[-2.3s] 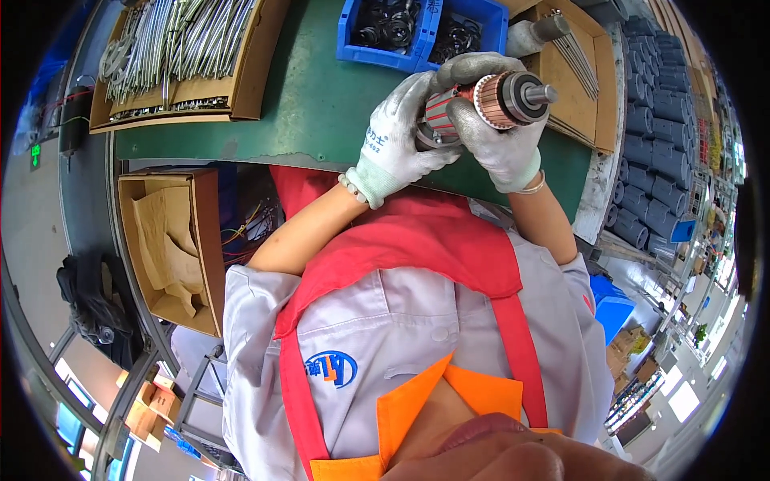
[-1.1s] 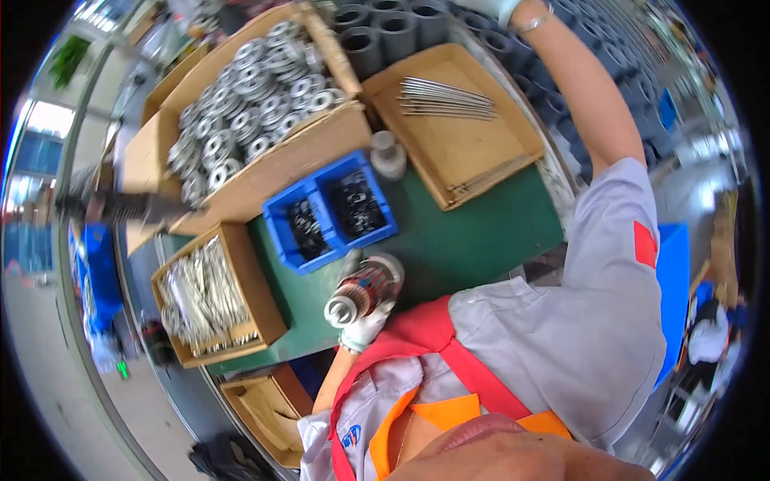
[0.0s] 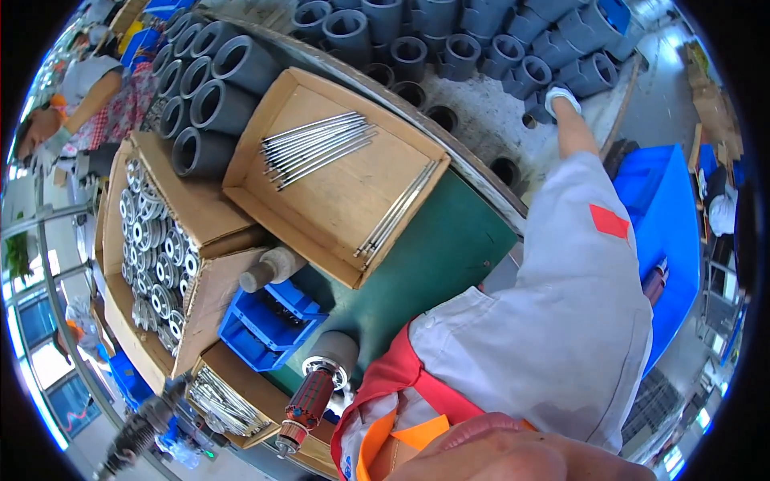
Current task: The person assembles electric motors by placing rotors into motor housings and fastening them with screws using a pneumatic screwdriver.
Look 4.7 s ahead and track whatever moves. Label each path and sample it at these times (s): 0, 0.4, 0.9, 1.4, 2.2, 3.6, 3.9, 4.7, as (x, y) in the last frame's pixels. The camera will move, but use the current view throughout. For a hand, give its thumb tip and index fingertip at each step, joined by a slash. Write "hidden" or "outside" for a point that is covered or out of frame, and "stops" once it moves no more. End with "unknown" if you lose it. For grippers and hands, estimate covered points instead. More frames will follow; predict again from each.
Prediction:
copper-wound rotor: (309, 400) (309, 400) (309, 400) (309, 400) (309, 400) (309, 427) (339, 397) (318, 421)
gray cylindrical motor housing: (540, 107) (500, 119) (500, 102) (390, 434) outside (307, 433) (335, 396) (322, 412)
white-headed mallet: (272, 268) (272, 268) (272, 268) (272, 268) (277, 346) (226, 434) (269, 295) (273, 364)
left hand: (316, 372)/(300, 354) (330, 391)/(324, 378) (349, 394)/(354, 386) (411, 463)/(378, 395) outside (336, 453)/(281, 399) (350, 405)/(303, 378) (320, 397)/(301, 379)
right hand: (547, 96)/(549, 93) (493, 123)/(499, 115) (503, 100)/(511, 87) (420, 447)/(417, 432) (262, 419)/(243, 385) (217, 465)/(186, 457) (246, 312)/(230, 290) (332, 428)/(293, 380)

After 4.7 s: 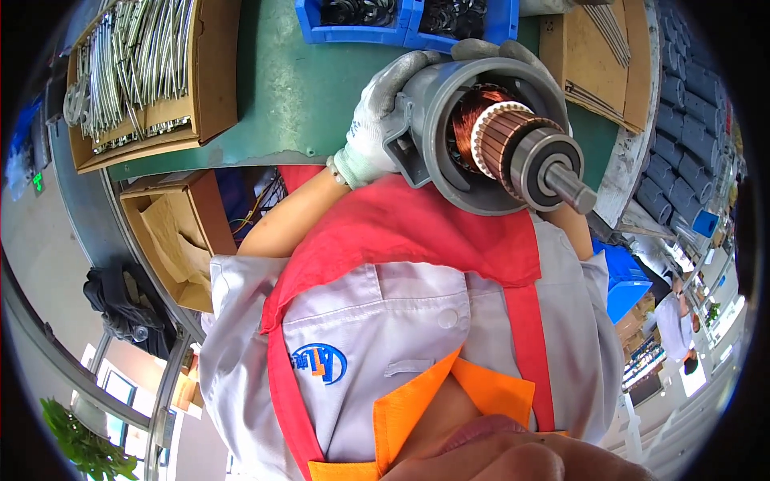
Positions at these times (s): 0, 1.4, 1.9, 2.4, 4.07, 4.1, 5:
copper-wound rotor: (511, 142) (543, 239) stops
gray cylindrical motor housing: (475, 132) (490, 174) stops
gray perforated round cover: (76, 103) (81, 111) (79, 133) hidden hidden hidden hidden
left hand: (430, 107)/(427, 56) (52, 170)/(50, 162) (59, 168)/(52, 160) (191, 323)/(188, 329) (152, 291)/(148, 290) (166, 287)/(163, 285) (170, 314)/(170, 296)
right hand: (474, 176)/(497, 47) outside (558, 346)/(580, 313) (543, 385)/(531, 412) (484, 391)/(474, 377) (479, 389)/(468, 374) (350, 339)/(322, 325)

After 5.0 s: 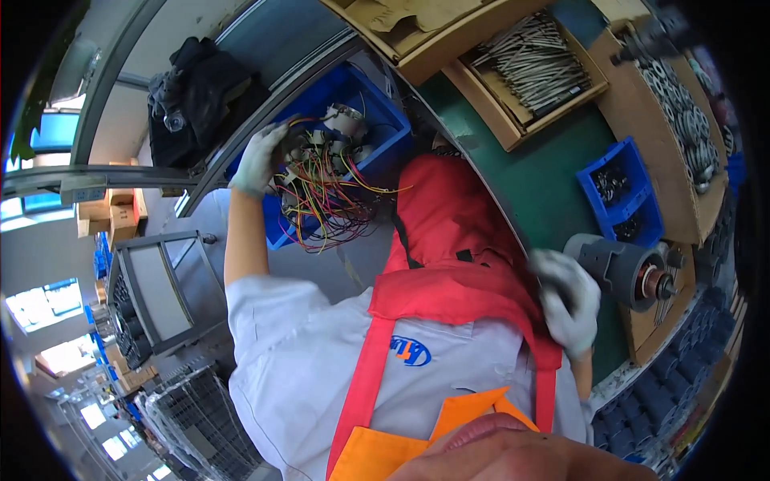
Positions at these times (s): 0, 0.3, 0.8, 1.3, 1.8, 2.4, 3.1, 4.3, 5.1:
copper-wound rotor: (653, 281) (653, 281) (653, 281) (653, 281) (653, 281) (653, 281) (661, 250) hidden hidden
gray cylindrical motor housing: (623, 273) (623, 273) (623, 273) (623, 273) (623, 273) (623, 273) (631, 256) (642, 250) (649, 253)
gray perforated round cover: hidden hidden hidden (622, 342) (652, 362) (676, 311) (672, 283) (654, 271) (651, 266)
metal end cap with colored wires: (289, 147) (417, 233) (576, 350) (624, 338) (646, 352) (675, 302) (673, 282) (652, 266) (652, 265)
left hand: (283, 127)/(295, 122) (326, 254)/(353, 255) (527, 339)/(583, 276) (647, 343)/(640, 348) (613, 360)/(632, 342) (647, 271)/(680, 234) (661, 271)/(682, 244) (566, 81)/(551, 66) (647, 141)/(639, 138)
right hand: (542, 291)/(536, 265) (438, 265)/(436, 190) (565, 399)/(636, 316) (605, 392)/(676, 367) (655, 383)/(670, 334) (671, 316)/(705, 299) (673, 296)/(713, 270) (663, 298)/(702, 258) (668, 283)/(671, 283)

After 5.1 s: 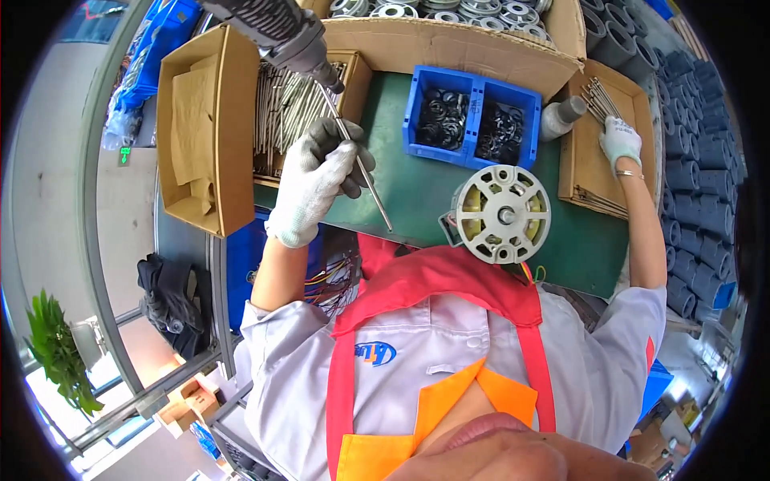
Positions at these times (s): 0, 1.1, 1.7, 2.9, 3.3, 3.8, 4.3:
gray cylindrical motor housing: (469, 219) (469, 219) hidden hidden hidden hidden (448, 159)
gray perforated round cover: (504, 214) (504, 214) (504, 214) (512, 217) (499, 221) (493, 217) (491, 228)
metal end cap with colored wires: (499, 215) (499, 215) (499, 215) (505, 220) (491, 223) (481, 210) (478, 219)
long steel bolt: (356, 156) (551, 131) (509, 159) (486, 167) hidden hidden hidden
long steel bolt: hidden (589, 283) (557, 282) hidden (490, 245) hidden hidden
left hand: (349, 142)/(354, 135) (518, 137)/(528, 111) (480, 184)/(495, 168) (465, 179)/(483, 167) (467, 184)/(485, 171) (474, 213)/(477, 137) (467, 248)/(489, 149)
right hand: (605, 133)/(610, 127) (581, 299)/(586, 285) (529, 280)/(527, 255) (508, 270)/(491, 240) (491, 270)/(485, 219) (486, 190)/(485, 153) (494, 201)/(487, 156)

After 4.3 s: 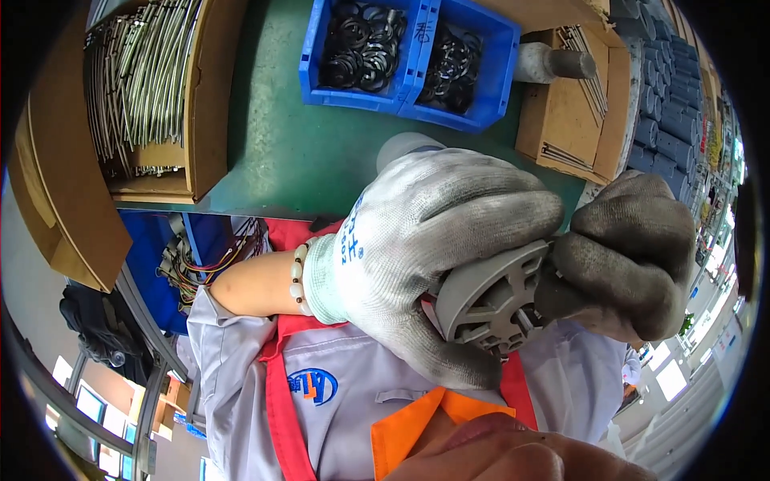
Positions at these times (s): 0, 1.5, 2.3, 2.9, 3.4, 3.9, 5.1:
gray cylindrical motor housing: (423, 162) (470, 422) (496, 441) (486, 431) (470, 420) hidden outside
gray perforated round cover: (499, 307) (490, 283) (513, 291) (512, 278) (515, 287) (517, 295) (267, 469)
metal end cap with colored wires: (479, 292) (487, 310) (516, 324) (513, 312) (518, 321) (524, 330) outside
pneumatic screwdriver: hidden (694, 254) (705, 136) (723, 226) (645, 202) hidden hidden
left hand: (470, 364)/(547, 205) (483, 300)/(522, 240) (469, 316)/(551, 249) (469, 308)/(541, 231) (488, 293)/(528, 210) (464, 313)/(545, 246) (355, 476)/(323, 479)
right hand: (535, 317)/(563, 261) outside unknown

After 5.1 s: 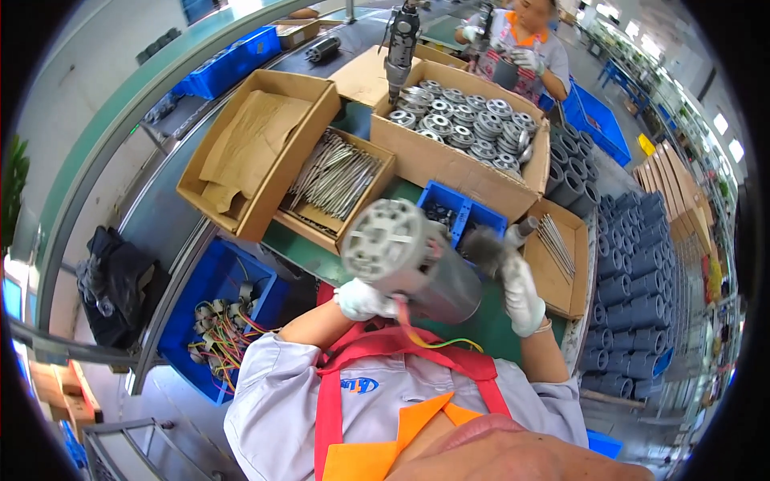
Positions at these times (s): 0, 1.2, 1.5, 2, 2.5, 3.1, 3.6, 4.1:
gray cylindrical motor housing: (436, 279) (156, 196) (147, 216) (146, 194) (146, 194) hidden hidden hidden
metal end cap with colored wires: (395, 249) (167, 186) (155, 194) (158, 185) hidden hidden hidden hidden
left hand: (404, 321)/(422, 227) (170, 200)/(155, 194) (162, 200)/(163, 211) (162, 210)/(160, 218) (151, 207)/(143, 201) (164, 245)/(152, 234) (249, 250)/(246, 241) (447, 208)/(447, 203)
right hand: (510, 280)/(472, 249) (369, 277)/(362, 266) (374, 282)/(370, 273) (384, 308)/(382, 296) (416, 289)/(412, 278) (545, 150)/(542, 143) (528, 127)/(533, 123) (482, 266)/(477, 255)

